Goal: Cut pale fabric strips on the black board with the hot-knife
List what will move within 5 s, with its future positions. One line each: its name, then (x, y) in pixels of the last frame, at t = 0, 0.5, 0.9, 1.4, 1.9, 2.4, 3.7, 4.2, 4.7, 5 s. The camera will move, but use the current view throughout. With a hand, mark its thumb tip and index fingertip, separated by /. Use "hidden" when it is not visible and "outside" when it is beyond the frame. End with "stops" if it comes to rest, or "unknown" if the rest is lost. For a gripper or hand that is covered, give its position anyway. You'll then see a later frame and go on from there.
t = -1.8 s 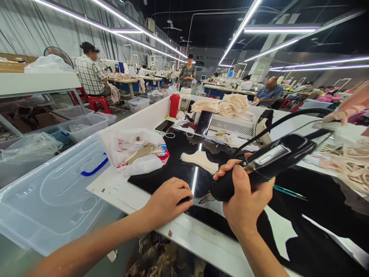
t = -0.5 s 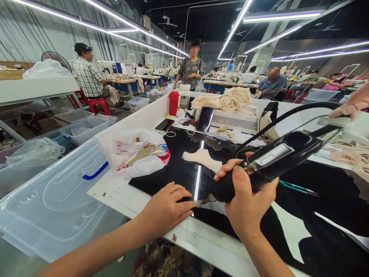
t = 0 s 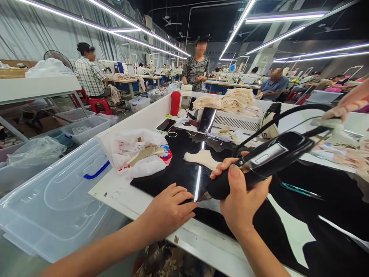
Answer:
black hot-knife cutter: (264, 162) (265, 165) (283, 159) (309, 165) (295, 161) (298, 168) (297, 174) (288, 179) (307, 177) (330, 168)
sheer curved fabric piece: (210, 205) (210, 205) (210, 205) (210, 205) (210, 205) (210, 205) (210, 205) (210, 205) (224, 205) (217, 204)
left hand: (194, 213)/(198, 207) (193, 208)/(195, 201) (194, 212)/(198, 206) (205, 214)/(223, 201) (208, 226)/(222, 200) (209, 229)/(225, 201) (208, 231)/(224, 200) (207, 230)/(224, 197) (207, 219)/(212, 209) (196, 186)/(200, 194)
right hand: (228, 163)/(244, 157) (230, 166)/(246, 160) (244, 162)/(260, 156) (267, 163)/(283, 157) (255, 163)/(270, 156) (260, 167)/(276, 160) (255, 175)/(267, 165) (246, 178)/(259, 167) (265, 172)/(279, 164) (285, 166)/(303, 161)

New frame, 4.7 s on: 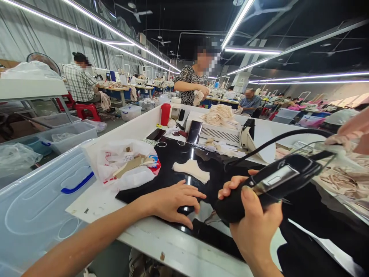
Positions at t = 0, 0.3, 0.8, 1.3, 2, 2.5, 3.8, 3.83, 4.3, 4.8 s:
black hot-knife cutter: (271, 185) (286, 178) (278, 182) (269, 176) (270, 181) (278, 188) (300, 188) (298, 187) (283, 184) (277, 189)
left hand: (194, 230)/(198, 219) (184, 197)/(188, 204) (195, 203)/(199, 204) (205, 237)/(211, 208) (202, 238)/(210, 208) (204, 238)/(211, 208) (203, 222)/(205, 226) (204, 223)/(205, 229) (202, 224)/(209, 222) (202, 224)/(208, 221)
right hand: (240, 182)/(251, 175) (255, 176)/(269, 172) (245, 180)/(257, 174) (240, 174)/(253, 170) (240, 179)/(252, 172) (244, 187)/(256, 177) (266, 184)/(283, 180) (266, 183)/(284, 179) (248, 183)/(261, 175) (243, 187)/(257, 178)

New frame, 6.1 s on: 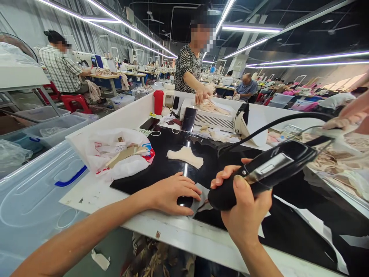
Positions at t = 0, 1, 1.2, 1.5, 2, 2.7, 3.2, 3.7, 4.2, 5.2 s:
black hot-knife cutter: (264, 173) (292, 165) (284, 165) (281, 166) (287, 167) (293, 166) (286, 161) (308, 161) stops
sheer curved fabric piece: (201, 197) (205, 199) (203, 200) (203, 200) (203, 200) (203, 200) (201, 198) (198, 196) (189, 164) (184, 154)
left hand: (192, 216)/(202, 206) (200, 207)/(209, 200) (204, 210)/(212, 199) (204, 211)/(212, 200) (204, 211)/(212, 199) (202, 210)/(210, 200) (197, 193)/(199, 188) (197, 189)/(198, 190) (191, 166)/(191, 156) (183, 149)/(185, 144)
right hand: (232, 175)/(243, 164) (257, 163)/(270, 155) (251, 163)/(263, 156) (248, 165)/(260, 160) (254, 164)/(268, 158) (260, 163)/(276, 155) (257, 162)/(266, 158) (211, 185)/(205, 177) (197, 165)/(195, 169) (189, 167)/(186, 168)

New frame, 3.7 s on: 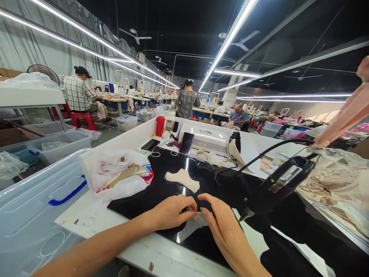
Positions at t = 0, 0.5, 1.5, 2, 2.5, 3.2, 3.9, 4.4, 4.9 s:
sheer curved fabric piece: (195, 222) (187, 187) (182, 177) stops
sheer curved fabric piece: (254, 239) (254, 239) (254, 239) (254, 239) (254, 239) (254, 239) (254, 239) (252, 235) (252, 225)
left hand: (194, 215)/(195, 216) (189, 190)/(188, 179) (181, 171)/(183, 167) (215, 223)/(219, 221) (243, 256)/(243, 252) (241, 253)/(244, 253) (245, 262)/(249, 260) (245, 266)/(248, 258) (246, 266)/(248, 258)
right hand: (207, 210)/(202, 202) (194, 188)/(193, 193) (186, 190)/(184, 191) unknown

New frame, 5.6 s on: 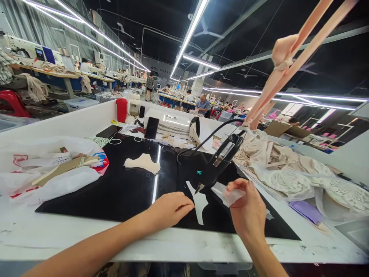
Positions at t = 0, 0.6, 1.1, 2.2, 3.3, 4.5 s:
sheer curved fabric piece: (229, 194) (177, 212) (152, 208) (152, 207) (154, 200) (154, 200)
narrow sheer fabric strip: (234, 203) (234, 203) (234, 203) (234, 203) (229, 196) (222, 192)
left hand: (191, 207)/(195, 211) (175, 203)/(174, 202) (148, 197)/(145, 198) (157, 192)/(153, 199) (145, 194)/(143, 201) (146, 194)/(144, 201)
right hand: (249, 181)/(236, 184) (192, 205)/(190, 197) (170, 207)/(168, 201) (160, 203)/(159, 207) (236, 203)/(234, 200) (229, 195)/(223, 197)

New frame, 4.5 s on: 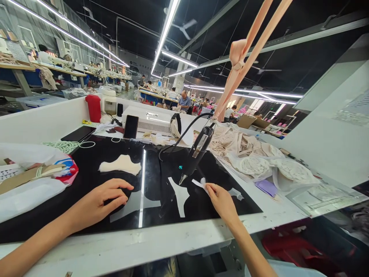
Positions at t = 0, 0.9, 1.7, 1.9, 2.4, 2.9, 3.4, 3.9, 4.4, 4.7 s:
narrow sheer fabric strip: (201, 184) (223, 187) (223, 180) (222, 181) (229, 189) (246, 192) (230, 213) (166, 233) (125, 237) (124, 231)
left hand: (124, 199)/(124, 206) (124, 199)/(125, 206) (126, 201)/(127, 207) (124, 200)/(128, 203) (200, 228)/(205, 214) (215, 218)/(213, 203) (205, 201)/(207, 207) (169, 209)/(157, 217) (130, 202)/(120, 215) (125, 198)/(114, 216)
right hand: (208, 185)/(203, 187) (228, 176)/(226, 177) (237, 169)/(236, 170) (232, 171)/(231, 171) (235, 178)/(232, 178) (250, 181)/(245, 182) (218, 195)/(213, 201) (171, 214)/(166, 209) (149, 229)/(155, 239) (152, 223)/(164, 239)

